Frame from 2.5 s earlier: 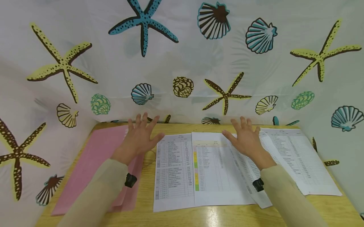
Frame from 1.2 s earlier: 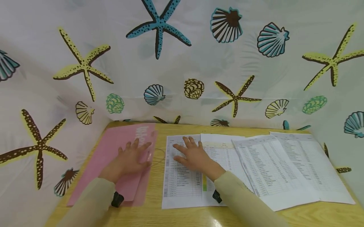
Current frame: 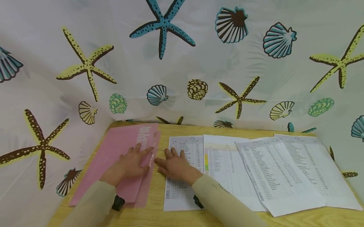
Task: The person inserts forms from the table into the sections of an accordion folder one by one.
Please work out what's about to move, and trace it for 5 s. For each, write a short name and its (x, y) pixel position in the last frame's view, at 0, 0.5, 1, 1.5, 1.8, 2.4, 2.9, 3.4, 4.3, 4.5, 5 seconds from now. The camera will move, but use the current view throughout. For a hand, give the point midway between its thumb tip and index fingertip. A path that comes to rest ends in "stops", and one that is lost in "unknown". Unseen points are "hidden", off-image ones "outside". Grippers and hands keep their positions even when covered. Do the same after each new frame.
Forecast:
left hand: (145, 152) (141, 145) (130, 139) (126, 136) (126, 136) (121, 132) stops

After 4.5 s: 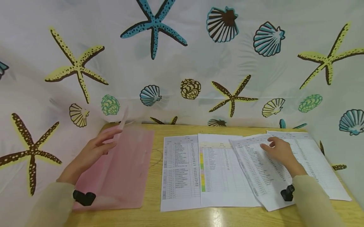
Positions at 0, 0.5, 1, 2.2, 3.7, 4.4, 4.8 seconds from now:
white printed form with gray table: (270, 169) (270, 169) (268, 169) (267, 169) (220, 146) (183, 142) (165, 143)
right hand: (247, 141) (263, 148) (264, 152) (264, 152) (227, 137) (195, 130) (180, 130)

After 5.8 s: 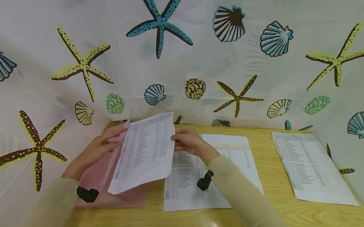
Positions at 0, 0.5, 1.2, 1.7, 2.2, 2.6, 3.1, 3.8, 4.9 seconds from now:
white printed form with gray table: (145, 151) (136, 152) (132, 153) (129, 154) (128, 154) (127, 153) (130, 152) (127, 155) (125, 155)
right hand: (162, 134) (152, 136) (146, 138) (142, 139) (140, 140) (139, 141) (140, 141) (134, 146) (130, 146)

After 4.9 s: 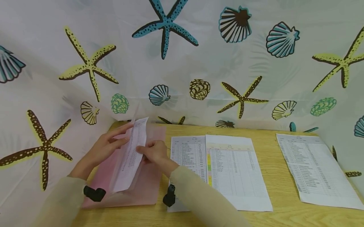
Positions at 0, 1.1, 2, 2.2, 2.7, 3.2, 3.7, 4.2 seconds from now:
right hand: (135, 146) (174, 138) (208, 138) (216, 137) (234, 142) (243, 147) (239, 150) (235, 153)

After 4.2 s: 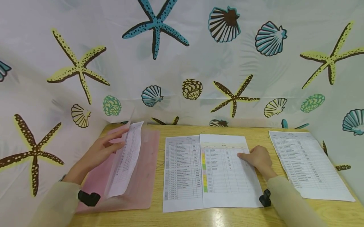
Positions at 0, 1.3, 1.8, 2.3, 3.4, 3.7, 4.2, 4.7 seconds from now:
white form with yellow and green stripes: (229, 169) (229, 167) (224, 161) (211, 158) (183, 158) (178, 158) (169, 156) (169, 150)
right hand: (230, 152) (231, 149) (227, 144) (215, 142) (192, 137) (188, 137) (182, 136) (182, 132)

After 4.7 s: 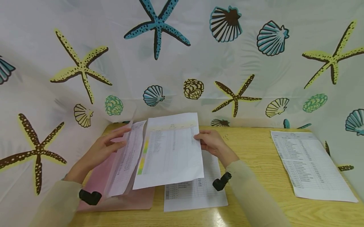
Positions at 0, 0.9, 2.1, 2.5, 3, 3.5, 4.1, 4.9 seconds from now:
white form with yellow and green stripes: (171, 150) (160, 156) (152, 158) (149, 159) (145, 161) (146, 161) (143, 161) (141, 162)
right hand: (183, 132) (176, 138) (167, 138) (163, 141) (158, 143) (159, 146) (155, 147) (148, 148)

